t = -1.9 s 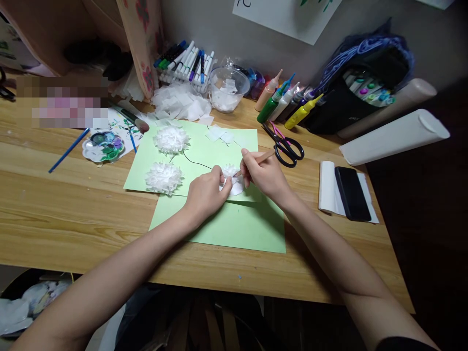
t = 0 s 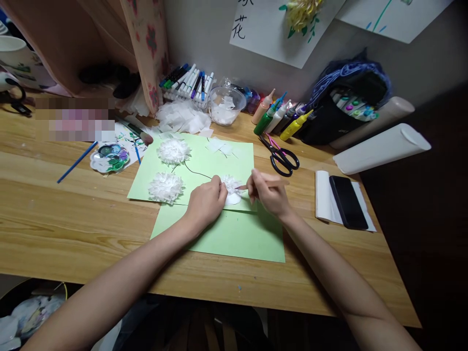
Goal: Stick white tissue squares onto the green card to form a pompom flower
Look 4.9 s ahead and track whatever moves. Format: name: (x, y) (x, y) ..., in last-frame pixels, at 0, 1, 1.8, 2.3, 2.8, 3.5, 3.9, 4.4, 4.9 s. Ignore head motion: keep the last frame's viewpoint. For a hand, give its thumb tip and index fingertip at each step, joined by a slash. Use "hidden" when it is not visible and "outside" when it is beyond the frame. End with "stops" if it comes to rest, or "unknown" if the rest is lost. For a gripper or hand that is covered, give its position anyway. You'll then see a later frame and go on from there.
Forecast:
wooden craft stick: (262, 185) (255, 189) (259, 176) (275, 179) (279, 180) (280, 186) (287, 200) (266, 210) (265, 205)
white tissue square: hidden hidden hidden hidden (208, 133) (243, 217) (244, 195) (242, 198) (237, 196)
left hand: (223, 184)/(221, 191) (222, 185)/(220, 191) (222, 186)/(220, 191) (216, 168)/(213, 179) (205, 144)/(206, 141) (241, 213)/(241, 204) (238, 196)/(243, 188) (239, 193)/(243, 184) (216, 178)/(216, 180)
right hand: (252, 171)/(251, 195) (245, 178)/(246, 198) (251, 160)/(249, 183) (280, 166)/(270, 180) (279, 172)/(270, 182) (278, 174)/(265, 182) (293, 187)/(272, 204) (261, 201)/(257, 216) (260, 193)/(255, 212)

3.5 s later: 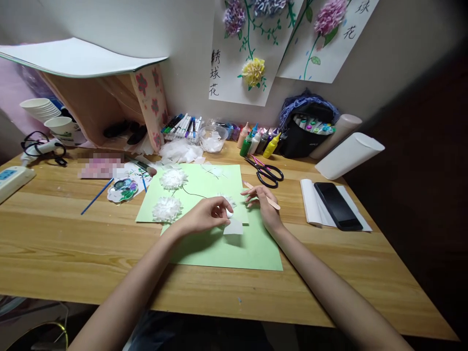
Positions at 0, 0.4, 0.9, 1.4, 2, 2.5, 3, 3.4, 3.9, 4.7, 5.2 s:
wooden craft stick: (263, 196) (268, 207) (253, 219) (252, 214) (253, 196) (251, 210) (251, 210) (247, 203) (248, 196) (247, 203) (242, 197)
white tissue square: (233, 226) (233, 208) (232, 210) (227, 209) stops
left hand: (231, 222)/(231, 216) (229, 209)/(232, 202) (230, 207)/(232, 198) (208, 196)/(210, 198) (208, 200)/(210, 204) (208, 200)/(210, 205) (209, 200)/(211, 204) (209, 200)/(211, 204) (207, 201)/(210, 204) (208, 200)/(210, 204) (227, 213)/(220, 207)
right hand: (258, 187)/(250, 195) (270, 195)/(258, 213) (246, 211)/(246, 225) (246, 204)/(245, 222) (245, 182)/(243, 204) (244, 199)/(242, 219) (246, 198)/(243, 218) (241, 190)/(241, 212) (239, 183)/(239, 205) (238, 191)/(241, 213) (233, 184)/(236, 206)

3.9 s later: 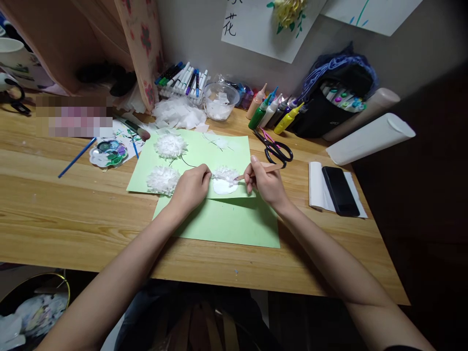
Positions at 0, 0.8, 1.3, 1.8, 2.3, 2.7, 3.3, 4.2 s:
wooden craft stick: (258, 173) (255, 181) (250, 173) (266, 182) (259, 186) (247, 166) (267, 172) (255, 181)
left hand: (208, 174)/(211, 178) (209, 174)/(211, 178) (230, 189)/(222, 182) (230, 188)/(220, 182) (230, 188)/(220, 182) (227, 180)/(220, 181) (224, 178)/(219, 181) (213, 144)/(211, 145)
right hand: (251, 157)/(245, 182) (247, 167)/(246, 191) (242, 157)/(241, 183) (268, 165)/(254, 190) (255, 172)/(249, 195) (236, 154)/(240, 179) (262, 155)/(256, 182) (261, 164)/(251, 187)

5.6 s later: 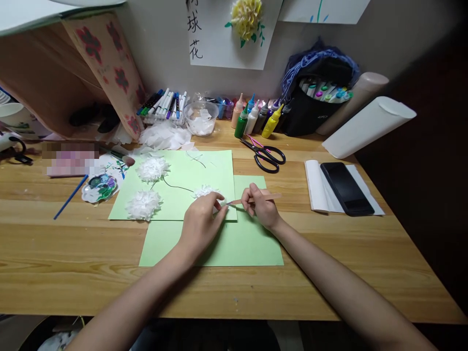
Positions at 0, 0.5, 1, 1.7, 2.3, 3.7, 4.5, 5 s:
wooden craft stick: (253, 200) (251, 199) (250, 201) (234, 188) (246, 189) (231, 194) (242, 166) (231, 166)
left hand: (224, 208)/(223, 201) (195, 189)/(195, 194) (193, 191)/(195, 196) (193, 191)/(196, 196) (193, 191)/(195, 196) (192, 192)/(196, 196) (191, 190)/(193, 196) (190, 188)/(193, 194)
right hand: (249, 183)/(244, 210) (244, 186)/(240, 209) (242, 188)/(239, 211) (217, 180)/(230, 204) (243, 170)/(243, 197) (215, 183)/(226, 205) (231, 165)/(233, 166) (220, 168)/(225, 167)

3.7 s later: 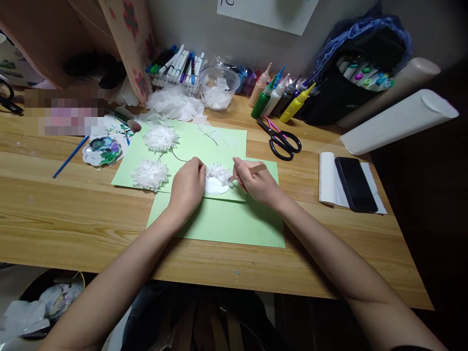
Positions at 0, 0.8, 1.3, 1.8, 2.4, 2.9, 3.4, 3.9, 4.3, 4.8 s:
wooden craft stick: (247, 173) (261, 146) (248, 144) (259, 177) (244, 199) (247, 196) (247, 196) (231, 185) (231, 182) (229, 174)
white tissue square: (230, 140) (230, 140) (230, 144) (233, 186) (207, 183) (212, 180) (212, 177) stops
left hand: (202, 167)/(205, 173) (201, 165)/(202, 171) (202, 162)/(203, 169) (232, 192)/(226, 195) (203, 181)/(200, 183) (210, 181)/(212, 174) (209, 176)/(213, 169) (211, 171)/(209, 170) stops
right hand: (232, 159)/(239, 184) (248, 143)/(250, 144) (235, 146)/(241, 145) (244, 174)/(248, 180) (232, 210)/(233, 207) (245, 200)/(237, 202) (240, 203)/(233, 201) (227, 182)/(223, 192) (227, 178)/(224, 190) (220, 162)/(228, 183)

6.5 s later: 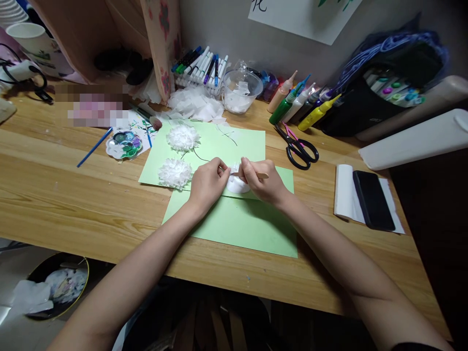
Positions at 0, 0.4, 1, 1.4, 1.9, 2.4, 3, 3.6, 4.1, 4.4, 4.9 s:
wooden craft stick: (249, 175) (257, 176) (252, 174) (242, 158) (255, 168) (252, 170) (256, 165) (255, 173) (255, 172) (254, 173) (248, 174)
left hand: (229, 170)/(227, 173) (228, 170)/(226, 174) (228, 171)/(226, 174) (227, 168)/(226, 171) (220, 163)/(224, 167) (220, 163)/(224, 168) (220, 164)/(224, 171) (220, 164)/(224, 172) (226, 169)/(224, 171) stops
right hand: (241, 161)/(243, 185) (251, 160)/(253, 189) (249, 158)/(250, 187) (231, 136)/(239, 168) (254, 148)/(249, 179) (246, 153)/(247, 182) (256, 143)/(250, 175) (251, 156)/(248, 184) (252, 155)/(251, 186) (251, 157)/(251, 187) (241, 161)/(245, 187)

